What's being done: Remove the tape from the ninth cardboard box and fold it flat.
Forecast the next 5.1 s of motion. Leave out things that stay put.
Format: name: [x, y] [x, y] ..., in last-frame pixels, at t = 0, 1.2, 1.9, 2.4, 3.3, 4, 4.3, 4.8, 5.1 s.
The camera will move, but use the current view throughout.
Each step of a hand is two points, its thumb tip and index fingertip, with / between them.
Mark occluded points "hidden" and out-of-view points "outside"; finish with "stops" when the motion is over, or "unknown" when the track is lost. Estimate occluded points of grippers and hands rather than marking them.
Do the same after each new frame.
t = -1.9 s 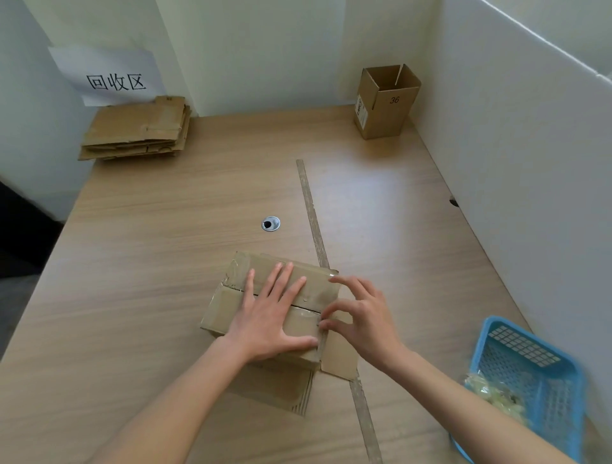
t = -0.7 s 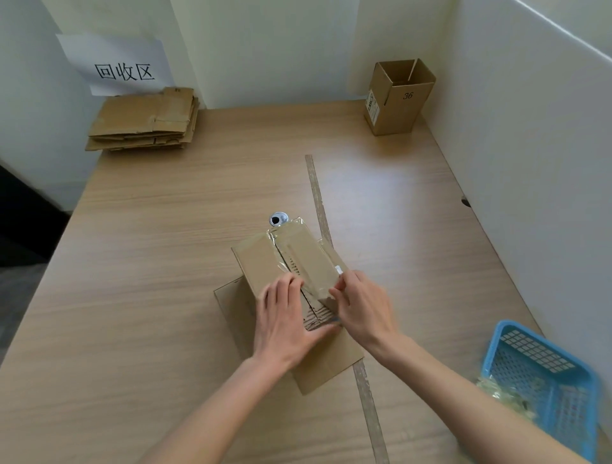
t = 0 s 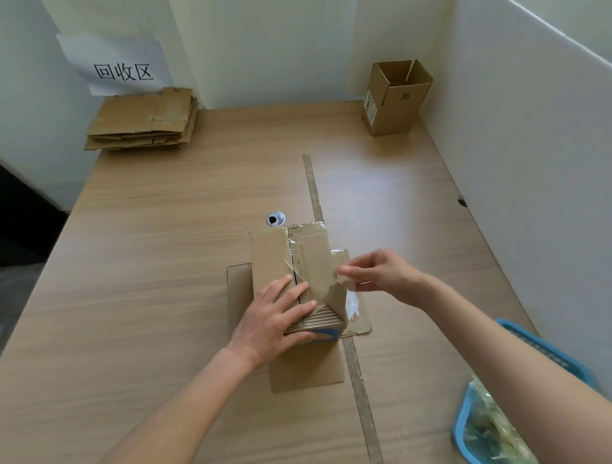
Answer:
cardboard box with blue print: [297, 287] [300, 285] [274, 279] [271, 287] [267, 296] [272, 301] [278, 301] stops
strip of clear packing tape: [337, 268] [315, 199] [295, 235] [366, 239] [318, 266] [322, 278] [327, 282] [338, 281] [338, 287]
left hand: [311, 332]/[309, 304] [311, 330]/[310, 303] [253, 290]/[268, 268] [277, 312]/[274, 255] [265, 319]/[269, 260] [263, 323]/[277, 269] [266, 323]/[279, 268] [314, 308]/[306, 264] [314, 309]/[307, 266]
right hand: [343, 266]/[340, 273] [324, 200]/[327, 200] [287, 267]/[286, 251] [355, 226]/[357, 229] [362, 274]/[348, 250] [319, 329]/[327, 314] [325, 317]/[334, 305] [331, 333]/[335, 324] [329, 332]/[335, 325]

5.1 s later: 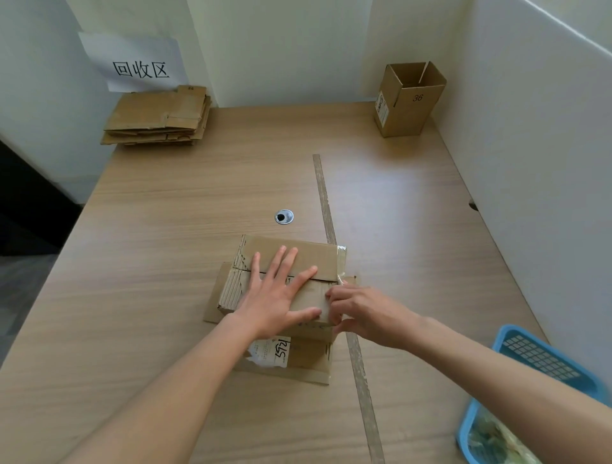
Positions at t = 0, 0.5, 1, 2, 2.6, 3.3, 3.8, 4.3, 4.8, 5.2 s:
cardboard box with blue print: [282, 298] [283, 299] [285, 299] [286, 302] [287, 301] [297, 315] [301, 317] [299, 306] [296, 292] [303, 295]
strip of clear packing tape: [344, 285] [354, 282] [360, 286] [360, 281] [362, 282] [364, 343] [410, 318] [382, 310] [431, 299] [472, 329]
left hand: [319, 306]/[314, 263] [321, 306]/[317, 264] [322, 307]/[316, 265] [321, 307]/[315, 265] [321, 310]/[318, 267] [323, 340]/[337, 294] [320, 342]/[337, 300] [369, 327]/[362, 280] [320, 340]/[343, 296] [333, 334]/[353, 292]
right hand: [333, 329]/[340, 322] [340, 333]/[333, 310] [342, 330]/[364, 311] [348, 332]/[347, 327] [344, 333]/[348, 337] [336, 363]/[340, 309] [405, 300]/[396, 297] [372, 294]/[368, 293] [434, 291]/[427, 290] [476, 336]/[474, 318]

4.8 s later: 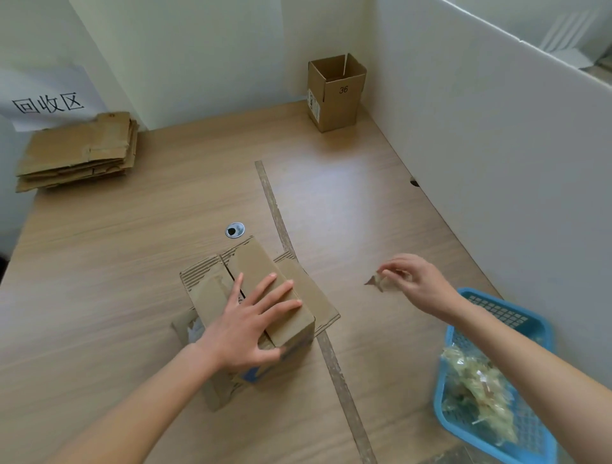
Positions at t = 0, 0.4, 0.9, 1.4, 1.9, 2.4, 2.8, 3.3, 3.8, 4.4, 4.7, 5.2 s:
cardboard box with blue print: [251, 306] [258, 307] [259, 315] [254, 320] [240, 322] [266, 332] [271, 346] [268, 327] [230, 243] [263, 334] [268, 329] [267, 328]
strip of clear packing tape: [382, 281] [423, 301] [484, 373] [482, 367] [479, 361] stops
left hand: [284, 349]/[299, 298] [296, 339]/[308, 292] [299, 343]/[309, 295] [308, 346]/[308, 297] [224, 280]/[195, 255] [220, 279]/[204, 308] [266, 331]/[228, 273] [215, 282]/[224, 273] [156, 300]/[149, 254] [212, 357]/[212, 332] [255, 335]/[251, 312] [259, 326]/[251, 295]
right hand: [385, 273]/[379, 274] [429, 307]/[424, 290] [496, 383]/[494, 379] [438, 340]/[433, 316] [280, 313]/[285, 285] [311, 280]/[348, 257] [279, 333]/[350, 265] [325, 291]/[347, 242] [334, 260]/[272, 240] [281, 371]/[280, 343] [278, 334]/[282, 302] [280, 331]/[285, 301]

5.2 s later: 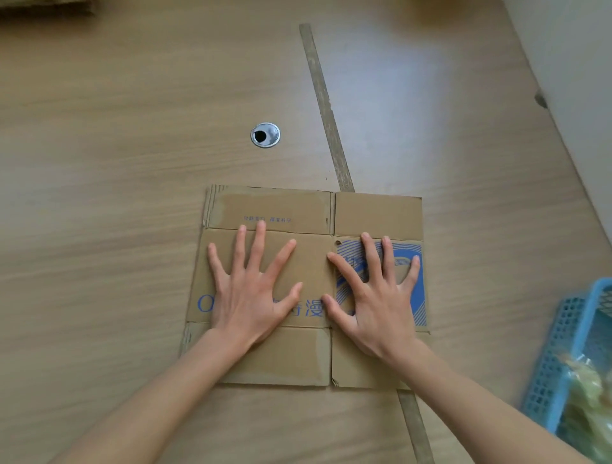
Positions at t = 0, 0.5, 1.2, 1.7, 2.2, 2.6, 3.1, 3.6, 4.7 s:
cardboard box with blue print: [308, 287] [314, 285] [242, 314] outside hidden outside outside outside [28, 0]
left hand: [297, 282]/[289, 238] [268, 301]/[234, 263] [159, 379]/[95, 306] unknown
right hand: [326, 294]/[335, 254] [364, 316]/[394, 272] [301, 345]/[331, 286] unknown

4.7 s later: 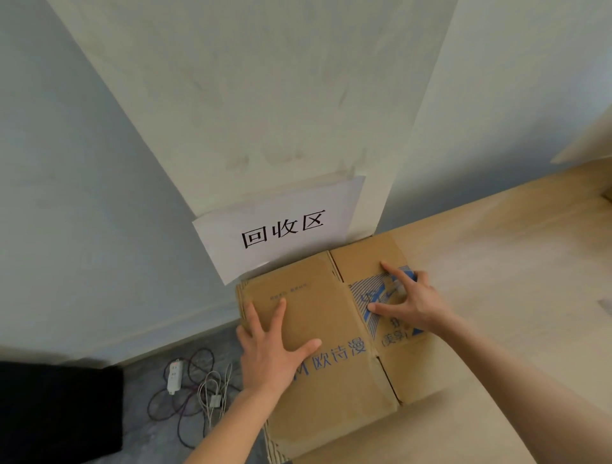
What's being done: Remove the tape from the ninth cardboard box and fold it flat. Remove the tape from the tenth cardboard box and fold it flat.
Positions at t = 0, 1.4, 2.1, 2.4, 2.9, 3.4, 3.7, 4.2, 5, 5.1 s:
cardboard box with blue print: [339, 340] [340, 320] stops
left hand: [320, 341]/[281, 297] [347, 353]/[315, 301] unknown
right hand: [369, 308]/[382, 263] [373, 335]/[393, 285] unknown

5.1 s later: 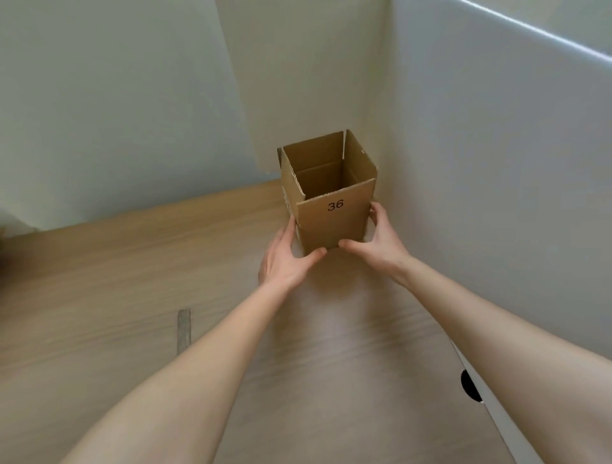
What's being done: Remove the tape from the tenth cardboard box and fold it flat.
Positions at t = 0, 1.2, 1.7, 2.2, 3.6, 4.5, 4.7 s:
small cardboard box marked 36: [328, 196] outside outside outside outside outside outside

